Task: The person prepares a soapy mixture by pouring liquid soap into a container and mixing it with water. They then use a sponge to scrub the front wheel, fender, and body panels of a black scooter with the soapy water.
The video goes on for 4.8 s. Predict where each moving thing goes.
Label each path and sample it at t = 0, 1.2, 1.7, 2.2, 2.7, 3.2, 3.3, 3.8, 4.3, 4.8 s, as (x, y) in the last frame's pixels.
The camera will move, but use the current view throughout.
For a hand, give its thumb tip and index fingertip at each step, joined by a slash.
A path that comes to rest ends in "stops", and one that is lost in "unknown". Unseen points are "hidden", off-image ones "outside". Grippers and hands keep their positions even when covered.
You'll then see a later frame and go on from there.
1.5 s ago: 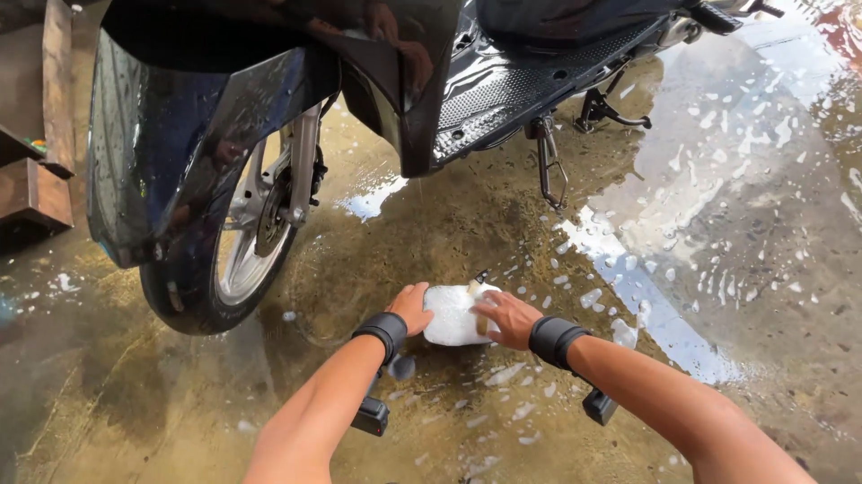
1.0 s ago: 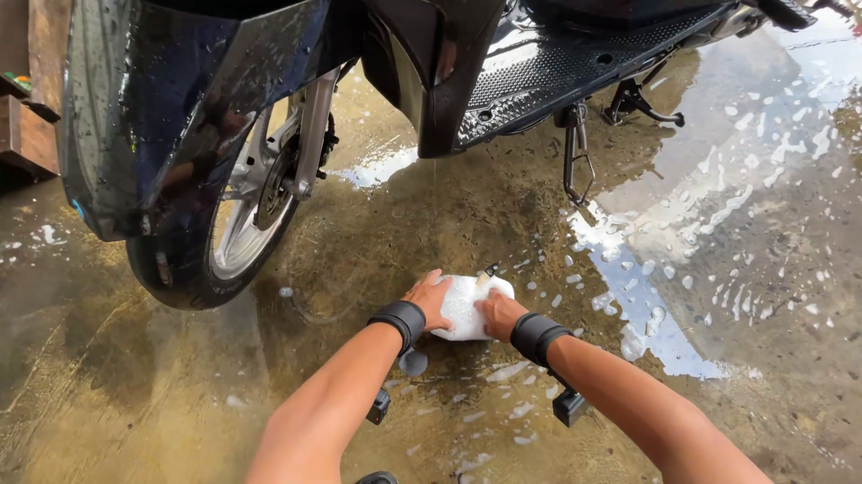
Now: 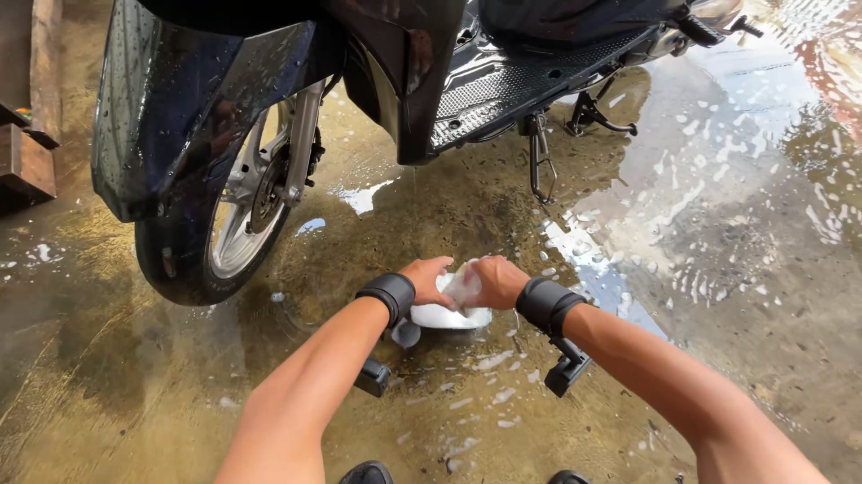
yellow sponge: (465, 285) (464, 287) (468, 315) (470, 303) (458, 290) (457, 276) (455, 275) (453, 294) (472, 312) (470, 306)
left hand: (453, 308)/(450, 259) (441, 304)/(434, 289) (417, 320)/(422, 302) (410, 319)/(411, 301) (452, 312)/(451, 275) (440, 282)/(451, 272) (439, 283)/(447, 274) (444, 315)/(450, 293) (419, 323)/(425, 301) (383, 265)/(376, 241)
right hand: (470, 304)/(472, 286) (469, 302)/(465, 290) (473, 317)/(472, 313) (467, 305)/(473, 308) (468, 306)/(477, 290) (475, 288)/(468, 273) (476, 287)/(471, 274) (463, 305)/(461, 296) (470, 323)/(471, 319) (472, 314)/(471, 310)

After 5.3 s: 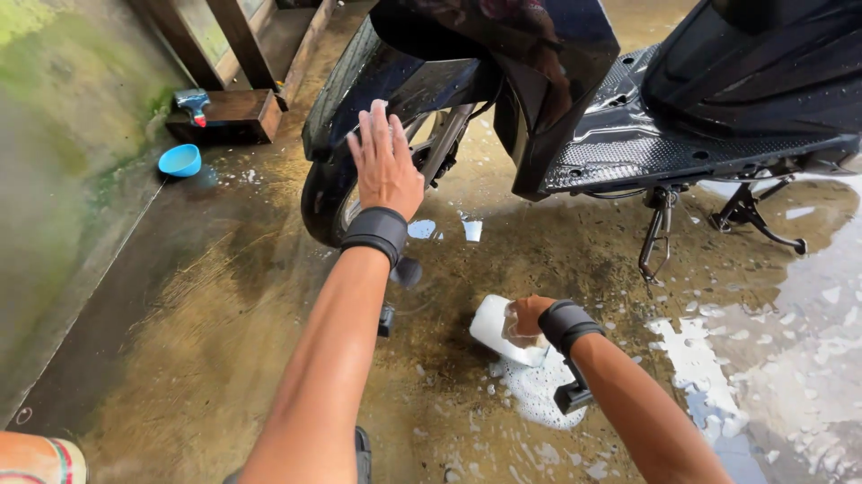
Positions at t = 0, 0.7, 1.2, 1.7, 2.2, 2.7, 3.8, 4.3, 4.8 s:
small rectangular soap tub: (508, 331) (508, 331) (508, 331) (508, 331) (508, 331) (508, 331) (486, 309) (457, 263) (454, 260)
yellow sponge: (519, 327) (525, 329) (529, 329) (515, 321) (524, 304) (529, 316) (505, 299) (468, 274) (472, 275)
black scooter's front wheel with fender: (366, 168) (377, 137) (384, 117) (391, 114) (378, 118) stops
left hand: (416, 165)/(399, 111) (384, 118)/(357, 65) (357, 64)/(340, 14) (351, 37)/outside (387, 94)/(385, 64) (469, 243)/(474, 230) (476, 288)/(484, 281) (454, 244)/(459, 244) (438, 230)/(440, 231)
right hand: (511, 332)/(511, 314) (519, 333)/(517, 318) (521, 335)/(521, 317) (511, 325)/(512, 307) (521, 312)/(516, 284) (536, 332)/(527, 311) (499, 304)/(506, 295) (467, 281)/(476, 266) (467, 271)/(474, 283)

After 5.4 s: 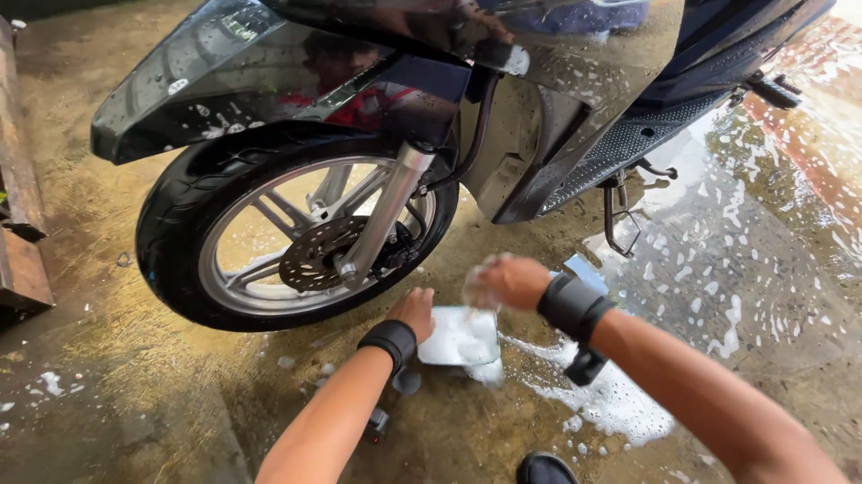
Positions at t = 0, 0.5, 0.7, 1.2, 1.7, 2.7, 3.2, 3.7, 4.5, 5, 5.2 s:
yellow sponge: (482, 288) (510, 124) (508, 141) (489, 234) (588, 144) (521, 135) (483, 225) (516, 235) (566, 190) (539, 171) (532, 178)
left hand: (430, 317)/(425, 296) (447, 279)/(435, 252) (445, 281)/(431, 261) (447, 287)/(434, 272) (470, 262)/(457, 245) (465, 256)/(459, 223) (454, 268)/(450, 233) (454, 269)/(451, 238) (522, 208)/(500, 178) (506, 204)/(489, 194) (499, 206)/(481, 199)
right hand: (481, 299)/(464, 289) (495, 158)/(497, 137) (495, 178)/(498, 166) (497, 253)/(488, 247) (595, 155)/(596, 136) (519, 140)/(523, 138) (495, 240)/(487, 240) (521, 242)/(508, 234) (568, 202)/(569, 183) (533, 177)/(534, 175) (528, 190)/(525, 184)

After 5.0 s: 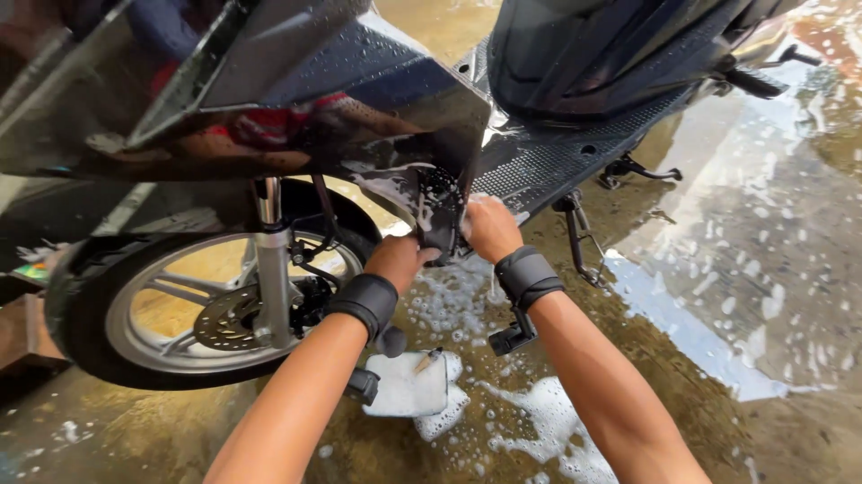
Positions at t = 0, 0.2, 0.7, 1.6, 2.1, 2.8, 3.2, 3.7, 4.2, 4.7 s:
yellow sponge: (473, 211) (472, 217) (471, 267) (433, 220) (413, 158) (425, 183) (437, 244) (427, 191) (430, 231) (430, 262)
left hand: (437, 250)/(423, 240) (435, 251)/(421, 243) (431, 275)/(423, 265) (409, 256)/(381, 207) (398, 187)/(384, 147) (409, 200)/(400, 170) (427, 271)/(423, 239) (414, 204)/(408, 178) (415, 247)/(414, 220) (432, 278)/(411, 262)
right hand: (467, 218)/(469, 215) (468, 230)/(465, 224) (467, 286)/(462, 266) (411, 261)/(387, 223) (432, 256)/(417, 232) (434, 260)/(414, 226) (426, 260)/(409, 227) (429, 259)/(413, 235) (443, 269)/(433, 253) (442, 277)/(433, 264)

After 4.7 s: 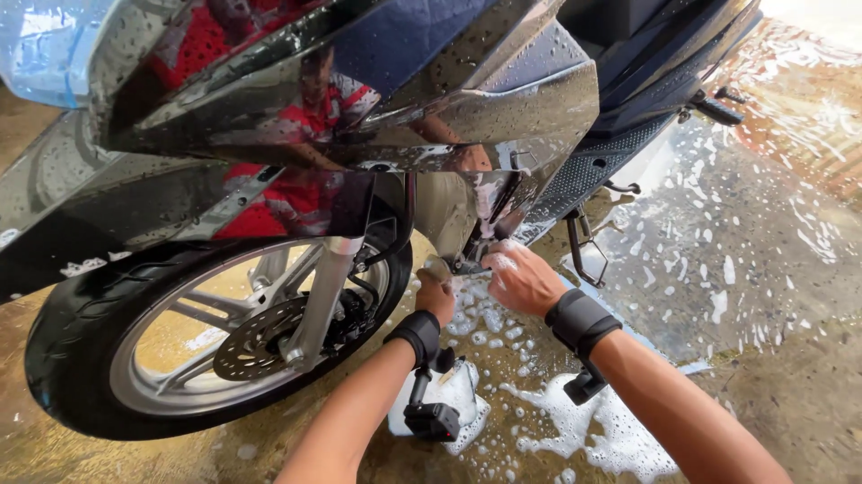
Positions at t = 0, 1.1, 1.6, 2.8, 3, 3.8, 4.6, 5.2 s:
small rectangular soap tub: (436, 398) (436, 398) (436, 398) (432, 392) (427, 396) outside hidden outside
yellow sponge: (435, 270) (434, 272) (435, 310) (446, 386) stops
left hand: (446, 285)/(422, 270) (437, 287)/(426, 268) (425, 325)/(433, 299) (390, 398)/(380, 376) (380, 416)/(373, 392) outside unknown
right hand: (494, 281)/(486, 268) (495, 292)/(479, 273) (431, 335)/(434, 309) (469, 388)/(481, 387) (478, 412)/(479, 395) (89, 452)/(102, 432) unknown

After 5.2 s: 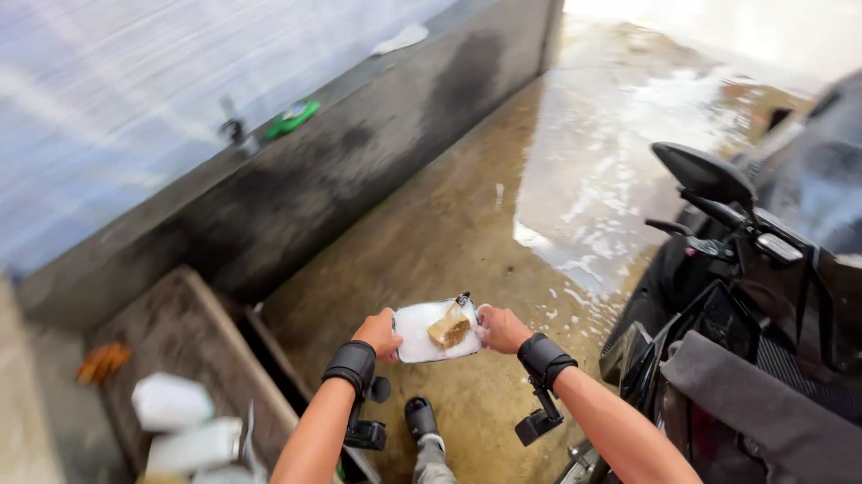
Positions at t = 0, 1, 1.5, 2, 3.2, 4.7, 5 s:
small rectangular soap tub: (436, 331) (556, 273) (544, 327) (541, 385) stops
yellow sponge: (448, 328) (448, 328) (448, 328) (448, 328) (542, 398) (566, 396) (603, 373)
left hand: (395, 331)/(392, 320) (542, 253)/(556, 247) (543, 306)/(563, 309) (546, 365)/(555, 367) (541, 373)/(544, 372) (585, 389)/(603, 391) (589, 367)/(605, 369)
right hand: (475, 322)/(481, 321) (570, 304)/(573, 308) (539, 354)/(541, 358) (532, 409)/(534, 414) (540, 398)/(539, 399) (557, 398)/(565, 404) (595, 366)/(611, 378)

